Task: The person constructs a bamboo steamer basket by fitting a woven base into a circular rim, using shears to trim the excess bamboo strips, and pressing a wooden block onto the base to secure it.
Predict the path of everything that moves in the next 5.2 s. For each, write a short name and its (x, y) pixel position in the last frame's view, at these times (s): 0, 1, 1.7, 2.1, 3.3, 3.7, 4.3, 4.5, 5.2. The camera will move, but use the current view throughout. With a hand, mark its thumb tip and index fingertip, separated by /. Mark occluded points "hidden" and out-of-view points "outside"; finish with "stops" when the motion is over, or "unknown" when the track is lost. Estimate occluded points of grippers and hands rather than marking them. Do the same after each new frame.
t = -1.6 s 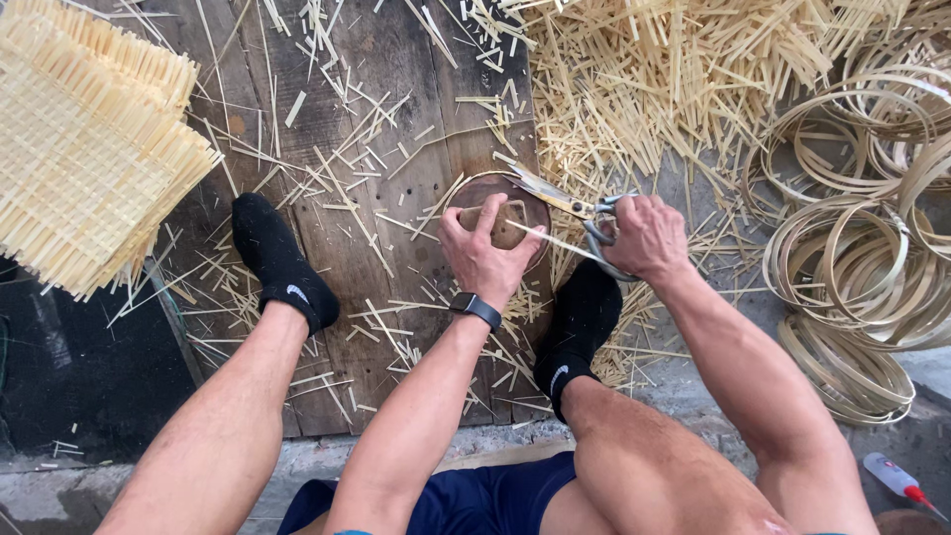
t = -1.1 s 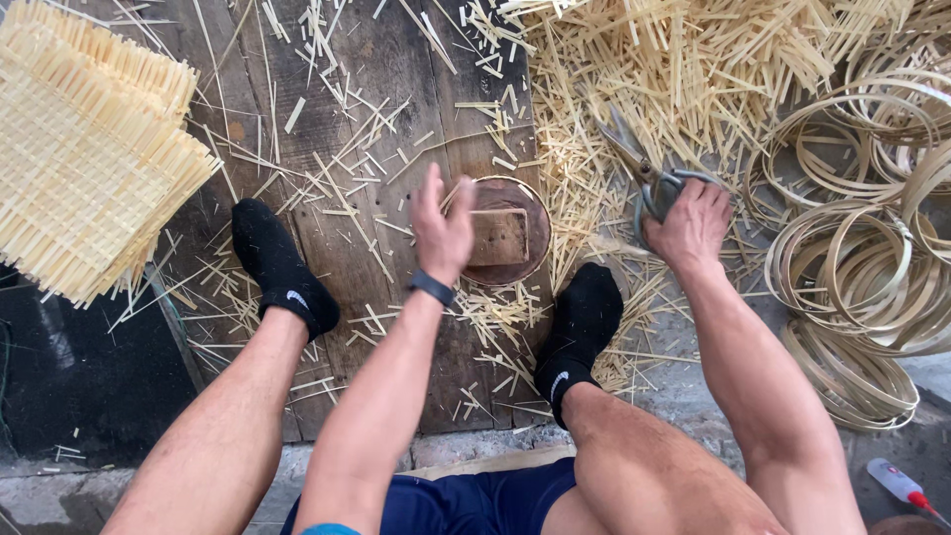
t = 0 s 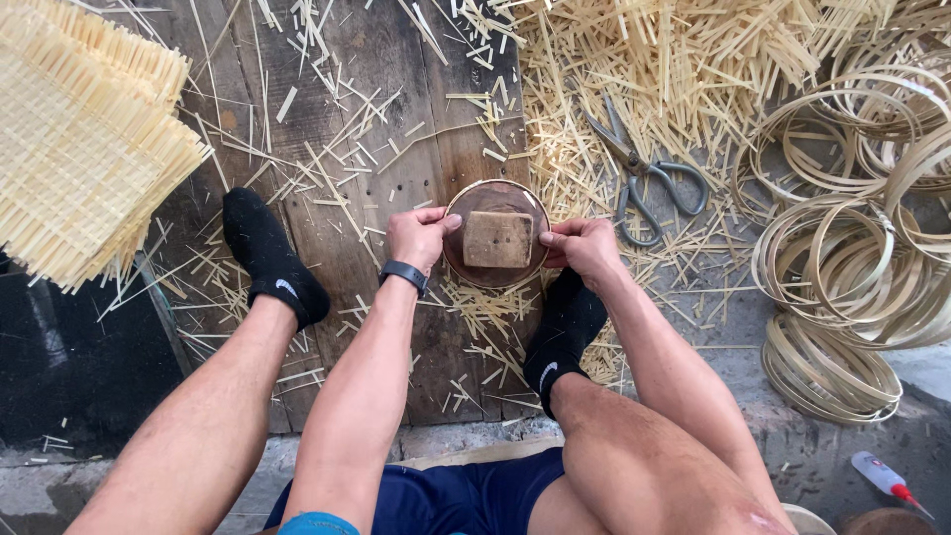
round wooden mold with block handle: (496, 236) (495, 245) (528, 245) (585, 234) (464, 203) (465, 203) hidden hidden hidden
small round woven bamboo basket: (496, 233) (468, 228) (476, 223) (404, 152) hidden hidden hidden hidden hidden
woven bamboo base mat: (74, 163) (74, 163) (74, 163) (74, 163) outside (50, 178) (463, 207) (464, 206) (464, 198)
woven bamboo base mat: hidden hidden hidden hidden (94, 146) (201, 125) (219, 147) stops
left hand: (459, 216)/(452, 208) (460, 250)/(457, 225) (437, 196)/(452, 191) (376, 177)/(387, 185) (41, 166)/(48, 159) (194, 172)/(177, 158) (490, 285)/(494, 262) (415, 208)/(359, 182) (420, 208)/(405, 192)
right hand: (543, 231)/(543, 233) (559, 232)/(561, 223) (534, 258)/(551, 223) (607, 240)/(601, 213) (525, 234)/(518, 247) (529, 234)/(520, 246) (529, 209)/(530, 189) (526, 205)/(530, 189) (530, 198)/(541, 183)

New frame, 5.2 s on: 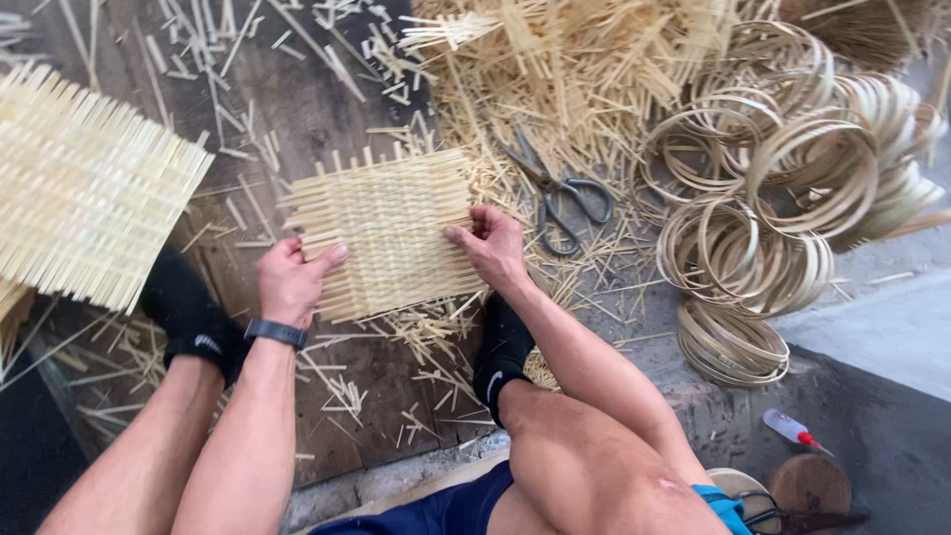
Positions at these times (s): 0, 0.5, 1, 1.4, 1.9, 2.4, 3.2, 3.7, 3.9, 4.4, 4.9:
thin bamboo rim hoop: (811, 178) (834, 177) (841, 205) (877, 253) (541, 342) (455, 467) (408, 288) (385, 255) (397, 244) stops
left hand: (341, 250)/(323, 236) (327, 246)/(253, 227) (281, 226)/(207, 206) (357, 232)/(332, 208) (405, 273)/(477, 265) (339, 259)/(444, 332) (294, 235)/(328, 234) (309, 218)/(343, 227) (335, 234)/(334, 234) (349, 251)/(343, 247) (348, 250)/(344, 253)
right hand: (448, 230)/(456, 215) (789, 186)/(817, 185) (791, 228)/(789, 227) (885, 294)/(882, 287) (646, 226)/(622, 232) (425, 372)/(397, 345) (497, 191)/(475, 218) (467, 190)/(463, 199) (449, 214)/(456, 208) (451, 222)/(457, 205) (450, 225)/(461, 215)

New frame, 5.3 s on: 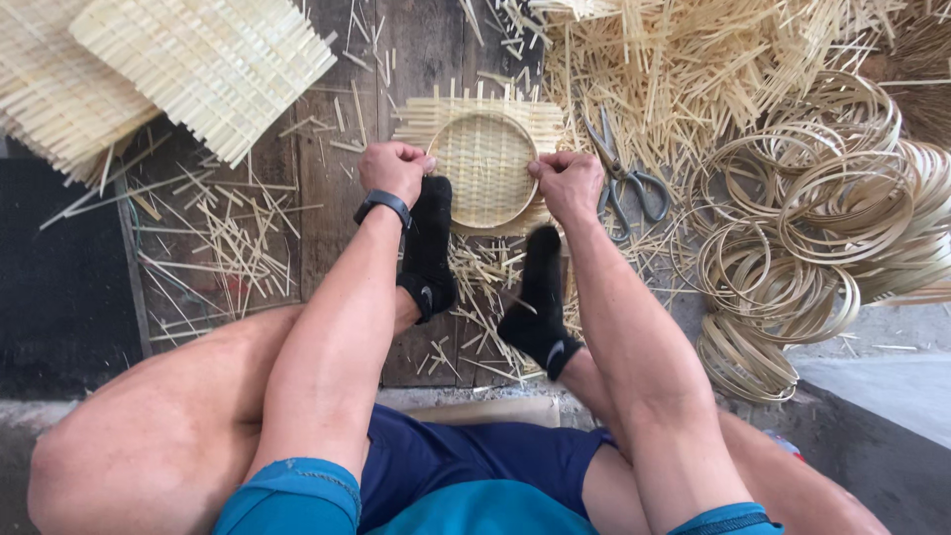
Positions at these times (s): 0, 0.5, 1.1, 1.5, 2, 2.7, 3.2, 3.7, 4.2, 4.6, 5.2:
large metal shears: (617, 172) (617, 172) (617, 172) (617, 172) (617, 172) (648, 189) (656, 191) (645, 164) (707, 110) (638, 154) (622, 143)
round wooden mold with block handle: hidden hidden hidden hidden hidden hidden (497, 96) (527, 150) (518, 176) (509, 168) (515, 167)
woven bamboo base mat: (481, 165) (510, 144) (492, 147) (495, 164) (480, 157) (480, 157) (532, 114) (520, 142) (510, 162) stops
thin bamboo rim hoop: (481, 169) (500, 164) (491, 162) (494, 171) (480, 159) (480, 159) (535, 120) (519, 144) (510, 162) stops
left hand: (432, 163)/(422, 158) (491, 118)/(490, 106) (495, 105)/(498, 107) (497, 105)/(489, 117) (664, 345)/(685, 331) (588, 166)/(608, 136) (509, 164)/(510, 145) (553, 196)/(515, 110) (497, 218)/(545, 173) (517, 202)/(515, 130) (525, 201)/(495, 129)
right hand: (532, 166)/(542, 159) (457, 246)/(468, 159) (505, 131)/(512, 100) (523, 113)/(515, 120) (701, 198)/(709, 196) (604, 251)/(615, 245) (596, 245)/(605, 262) (585, 227)/(597, 236) (610, 208)/(612, 208) (576, 223)/(588, 238) (582, 205)/(610, 195)

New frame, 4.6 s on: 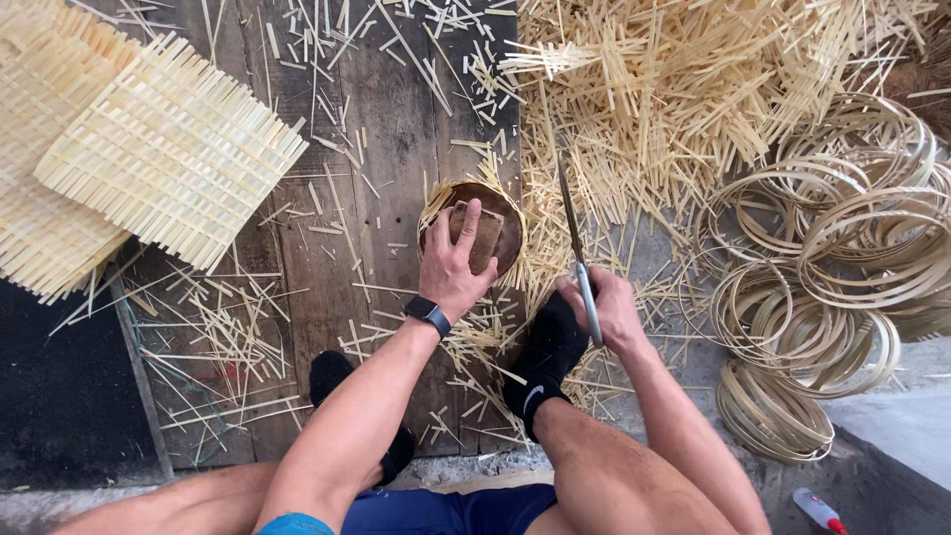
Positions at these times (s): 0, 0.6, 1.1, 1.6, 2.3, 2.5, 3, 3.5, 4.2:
large metal shears: (578, 253) (563, 231) (554, 226) (551, 218) (551, 217) (561, 222) (569, 224) (563, 222) (549, 216)
round wooden mold with block handle: (478, 233) (485, 231) (498, 236) (493, 237) (498, 243) (484, 231) (480, 231) (476, 226) (485, 235)
left hand: (495, 262)/(476, 199) (503, 261)/(457, 199) (494, 266)/(480, 188) (468, 258)/(514, 208) (484, 280)/(520, 226) (502, 278)/(507, 205) (488, 264)/(480, 190) (509, 262)/(484, 195) (492, 275)/(505, 228)
right hand: (558, 282)/(576, 291) (570, 253)/(600, 238) (567, 248)/(600, 233) (563, 241)/(593, 231) (564, 242)/(598, 215) (591, 242)/(601, 236) (589, 240)/(607, 240) (571, 241)/(605, 234) (573, 234)/(594, 217)

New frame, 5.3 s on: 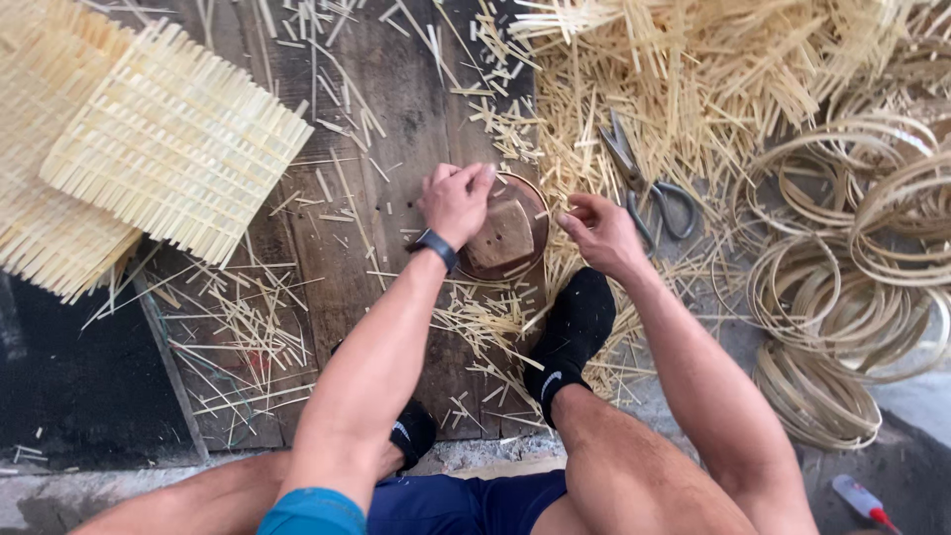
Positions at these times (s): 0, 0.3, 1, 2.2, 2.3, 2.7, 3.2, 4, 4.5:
round wooden mold with block handle: (499, 230) (512, 248) (519, 248) (537, 271) (541, 270) (563, 264) (525, 265) (469, 252) hidden
woven bamboo base mat: (498, 226) (510, 240) (511, 248) (527, 235) (527, 237) (453, 246) hidden hidden hidden
woven bamboo base mat: (177, 143) (177, 143) (177, 143) (177, 143) (177, 143) (177, 143) (177, 143) (389, 166) (487, 228)
thin bamboo rim hoop: (498, 226) (510, 240) (511, 248) (527, 235) (527, 237) (453, 246) hidden hidden hidden
left hand: (490, 169)/(477, 162) (511, 183)/(504, 183) (474, 239)/(468, 234) (525, 248)/(522, 217) (526, 245)/(521, 217) (415, 214)/(417, 213) (498, 219)/(501, 247) (407, 237)/(415, 209) (437, 236)/(422, 218)
right hand: (565, 224)/(578, 201) (552, 213)/(553, 216) (566, 245)/(564, 247) (527, 266)/(535, 249) (532, 269)/(537, 252) (579, 262)/(568, 257) (553, 268)/(549, 238) (576, 203)/(543, 202) (530, 226)/(538, 211)

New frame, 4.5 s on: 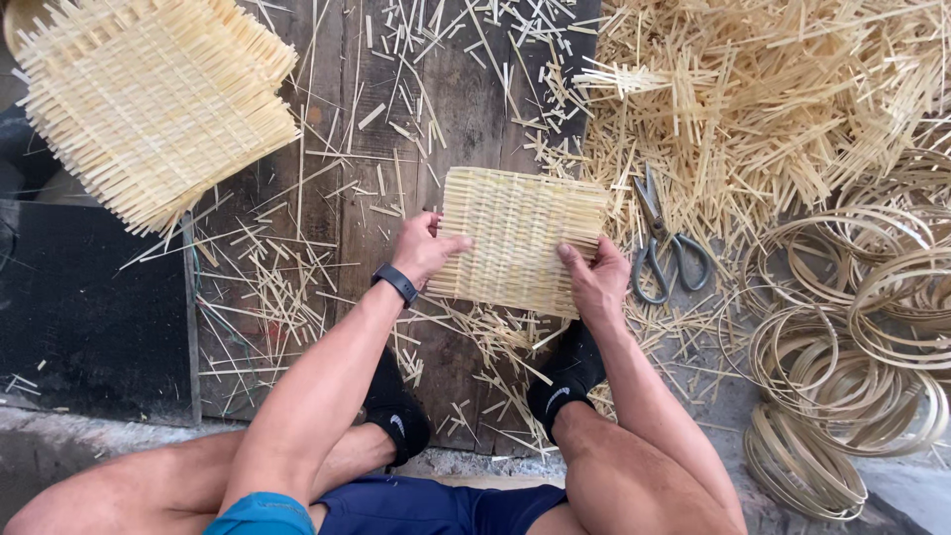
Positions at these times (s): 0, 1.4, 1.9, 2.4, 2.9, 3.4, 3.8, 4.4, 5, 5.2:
thin bamboo rim hoop: hidden (644, 307) (558, 405) (535, 338) (534, 287) (524, 231) (517, 238) (518, 238) (517, 245) (520, 247)
left hand: (469, 242)/(456, 223) (529, 225)/(562, 220) (522, 229)/(566, 289) (501, 208)/(520, 280) (486, 208)/(484, 235) (469, 203)/(470, 203) (471, 231)/(461, 219) (468, 229)/(460, 224) (471, 232)/(459, 228) (486, 216)/(474, 200)
right hand: (559, 246)/(566, 234) (732, 354)/(720, 319) (536, 326)/(542, 314) (544, 274)/(557, 262) (643, 214)/(623, 252) (587, 228)/(596, 222) (572, 239)/(581, 229) (573, 242)/(581, 235) (573, 246)/(577, 242) (559, 254)/(589, 227)

